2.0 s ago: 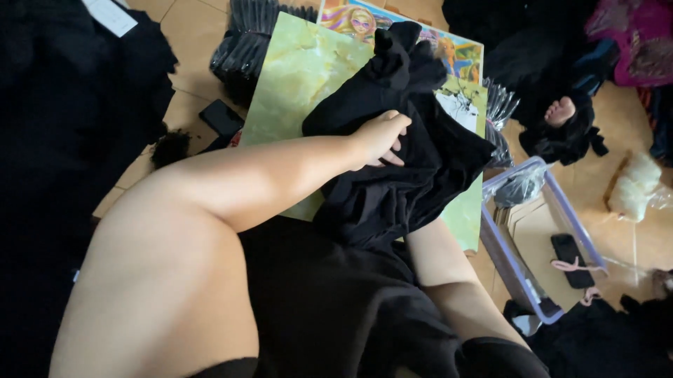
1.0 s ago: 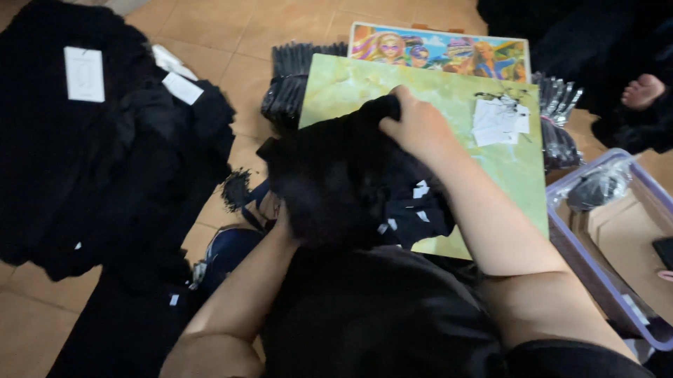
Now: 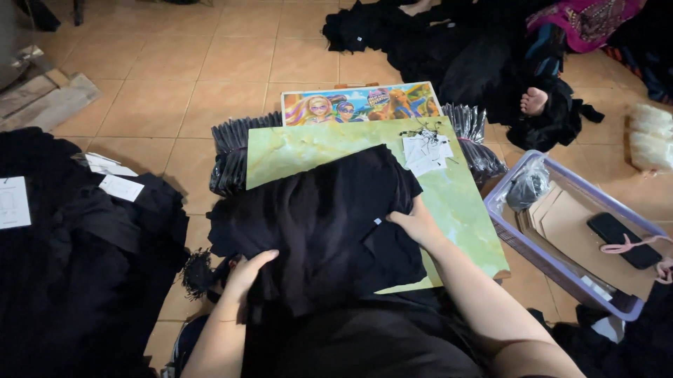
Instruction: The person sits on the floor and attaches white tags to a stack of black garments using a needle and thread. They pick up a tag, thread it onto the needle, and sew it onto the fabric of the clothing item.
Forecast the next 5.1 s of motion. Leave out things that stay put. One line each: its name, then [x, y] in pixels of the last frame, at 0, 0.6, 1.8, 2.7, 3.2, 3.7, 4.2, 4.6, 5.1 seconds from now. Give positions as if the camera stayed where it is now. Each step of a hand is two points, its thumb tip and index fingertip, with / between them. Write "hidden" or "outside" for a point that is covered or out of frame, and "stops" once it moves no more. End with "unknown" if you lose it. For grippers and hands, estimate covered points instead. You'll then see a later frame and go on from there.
stack of black garments: [318, 229] [302, 213] [319, 152] [327, 127] [320, 138] [319, 140] [318, 144] [323, 133] [325, 132]
left hand: [284, 252]/[259, 247] [252, 260]/[229, 250] [363, 119]/[371, 105] [352, 127]/[360, 128] [344, 126]/[355, 119] [347, 125]/[347, 129] [380, 135]/[376, 120] [380, 128]/[377, 128] [379, 125]/[377, 126]
right hand: [383, 216]/[401, 192] [405, 195]/[413, 175] [432, 125]/[436, 118] [388, 132]/[379, 144] [381, 149]/[381, 135] [394, 133]/[401, 139] [394, 138]/[404, 144] [431, 122]/[429, 130] [421, 146]/[430, 144]

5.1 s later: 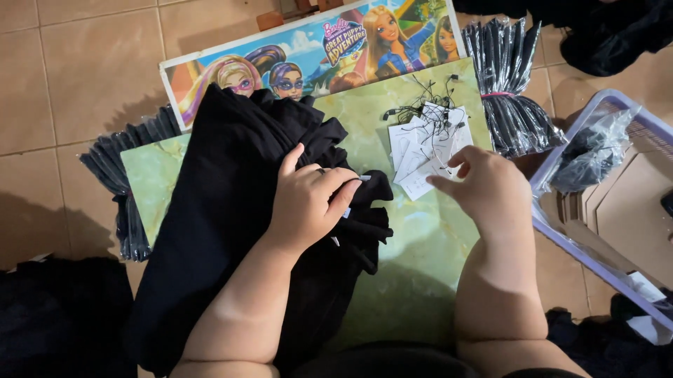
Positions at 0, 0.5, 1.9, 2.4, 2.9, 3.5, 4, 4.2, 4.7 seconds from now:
white tag with black string: [420, 181] [420, 181] [387, 204] [403, 201] [391, 212] [394, 210] [405, 200] [402, 198] [410, 202]
left hand: [358, 182]/[354, 177] [358, 184]/[355, 180] [367, 202]/[359, 199] [364, 199]/[365, 176] [371, 195]/[366, 173] [367, 195]/[368, 187] [375, 200]/[375, 192] [381, 207]/[378, 200] [359, 186]/[365, 191]
right hand: [436, 180]/[453, 168] [436, 180]/[448, 178] [389, 177]/[400, 172] [401, 175]/[408, 158] [389, 189]/[396, 179] [393, 184]/[389, 181] [410, 168]/[406, 166] [413, 167]/[408, 167] [415, 180]/[409, 182]

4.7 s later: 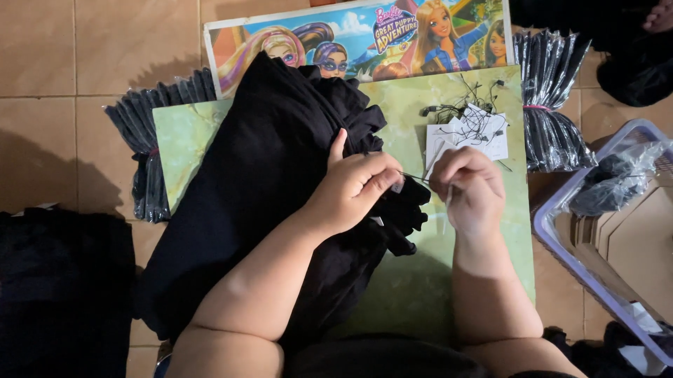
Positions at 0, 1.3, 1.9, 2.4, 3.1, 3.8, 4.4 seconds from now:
white tag with black string: [449, 197] [426, 215] [432, 181] [409, 173] [399, 170] [402, 152] [399, 153]
left hand: [399, 174]/[402, 181] [392, 170]/[393, 175] [398, 172]/[395, 174] [402, 173]/[408, 164] [394, 173]/[405, 159] [383, 175]/[383, 172] [384, 173]/[386, 171]
right hand: [452, 177]/[445, 179] [419, 191]/[404, 190] [462, 167]/[451, 170] [409, 181]/[410, 166] [396, 180]/[398, 177] [404, 176]/[406, 176] [403, 173]/[406, 174]

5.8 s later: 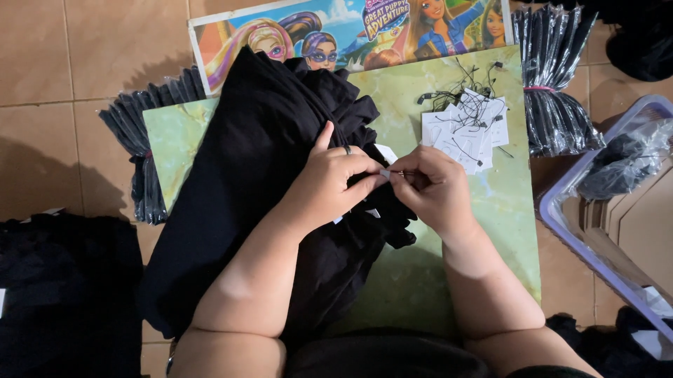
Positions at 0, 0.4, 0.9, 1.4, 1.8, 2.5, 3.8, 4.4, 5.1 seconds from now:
white tag with black string: [386, 153] [386, 148] [386, 147] [385, 147] [385, 150] [389, 166] [407, 164] [399, 169] [422, 162]
left hand: [384, 177]/[381, 174] [380, 171]/[382, 165] [379, 168]/[381, 165] [380, 166]/[382, 165] [376, 158]/[376, 156] [386, 171]/[384, 174] [392, 183]/[390, 187] [392, 195]/[384, 194] [367, 157]/[373, 157]
right hand: [391, 176]/[392, 169] [394, 167]/[396, 165] [395, 163]/[396, 161] [391, 164]/[393, 162] [400, 157]/[396, 152] [411, 170]/[402, 158] [396, 191]/[397, 185] [388, 205]/[392, 200] [406, 178]/[403, 158]

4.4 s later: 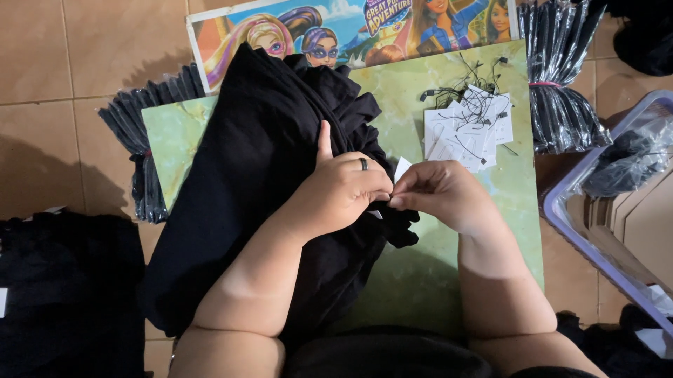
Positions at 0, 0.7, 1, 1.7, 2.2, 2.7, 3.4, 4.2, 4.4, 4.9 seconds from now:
white tag with black string: [402, 168] [425, 162] [499, 145] [397, 121] stops
white tag with black string: hidden hidden hidden hidden hidden hidden [464, 150] [451, 151] [448, 161] [395, 171]
left hand: [394, 194]/[386, 193] [369, 156]/[375, 156] [382, 175]/[392, 149] [338, 193]/[356, 206] [346, 189]/[351, 207] [383, 178]/[394, 153] [389, 183]/[384, 175] [392, 180]/[389, 171] [392, 177]/[391, 170] [400, 192]/[389, 184]
right hand: [391, 204]/[394, 198] [408, 177]/[406, 156] [489, 128]/[488, 124] [420, 150]/[421, 127] [403, 197]/[412, 196] [414, 192]/[416, 177] [467, 140]/[477, 134] [437, 159]/[470, 145] [454, 154]/[465, 139] [407, 173]/[412, 161]

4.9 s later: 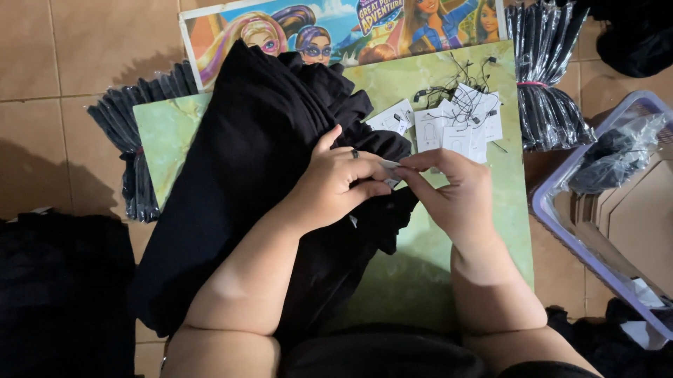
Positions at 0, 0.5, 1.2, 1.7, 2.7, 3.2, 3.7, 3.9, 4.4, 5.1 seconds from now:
left hand: [394, 189]/[384, 181] [391, 183]/[383, 178] [383, 172]/[382, 171] stops
right hand: [401, 170]/[406, 158] [428, 200]/[411, 197] [396, 170]/[400, 168] [397, 168]/[400, 170] [400, 168]/[402, 171] [398, 171]/[400, 172] stops

